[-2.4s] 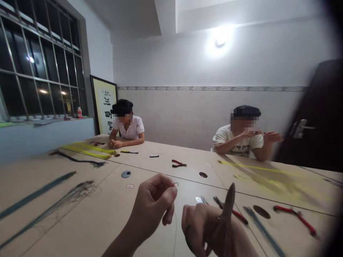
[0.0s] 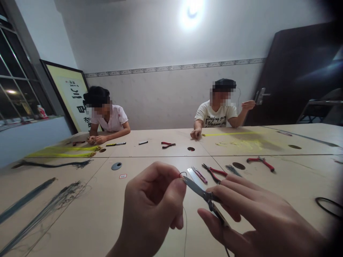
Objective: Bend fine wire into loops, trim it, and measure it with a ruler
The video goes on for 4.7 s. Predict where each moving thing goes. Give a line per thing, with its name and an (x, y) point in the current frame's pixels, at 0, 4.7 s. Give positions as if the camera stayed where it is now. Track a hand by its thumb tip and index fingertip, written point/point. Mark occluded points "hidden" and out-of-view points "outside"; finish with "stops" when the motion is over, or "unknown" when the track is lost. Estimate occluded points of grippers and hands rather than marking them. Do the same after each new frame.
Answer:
fine wire with looped end: (184, 210) (182, 203)
metal scissors: (209, 199) (278, 177)
left hand: (188, 180)/(182, 184) (181, 170)/(180, 176)
right hand: (205, 201)/(212, 212) (235, 198)/(216, 196)

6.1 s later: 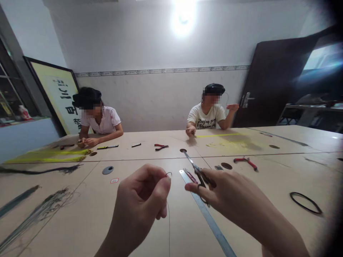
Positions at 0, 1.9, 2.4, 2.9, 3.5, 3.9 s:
fine wire with looped end: (169, 207) (167, 204) (163, 207) (162, 207) stops
metal scissors: (199, 173) hidden (203, 196) (195, 193) (187, 191) (209, 200)
left hand: (169, 178)/(168, 184) (166, 177)/(166, 182) (165, 177)/(162, 183) (162, 177)/(160, 184) (163, 177)/(160, 183) (160, 176)/(157, 183)

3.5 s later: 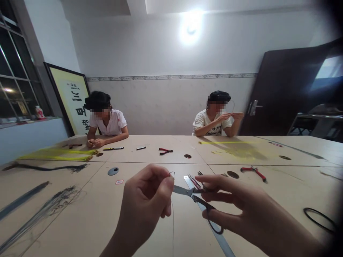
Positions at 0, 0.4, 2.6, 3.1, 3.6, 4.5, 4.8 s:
fine wire with looped end: (173, 207) (172, 208) (176, 213) (175, 213) (177, 214) stops
metal scissors: (195, 196) (218, 204) (202, 208) (202, 208) (204, 208) (201, 206) (202, 209)
right hand: (203, 205)/(193, 183) (210, 223)/(209, 206) (201, 234)/(202, 221) (196, 232)/(194, 212) (193, 238)/(196, 210) (197, 231)/(199, 213) (201, 234)/(203, 222)

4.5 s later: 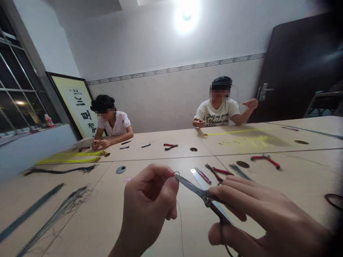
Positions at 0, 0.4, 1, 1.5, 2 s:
metal scissors: (207, 199) (208, 202) (208, 200) (195, 199) (204, 201)
right hand: (204, 223)/(204, 206) (208, 227)/(209, 215) (211, 231)/(210, 218) (202, 222)/(204, 208) (212, 237)/(211, 225)

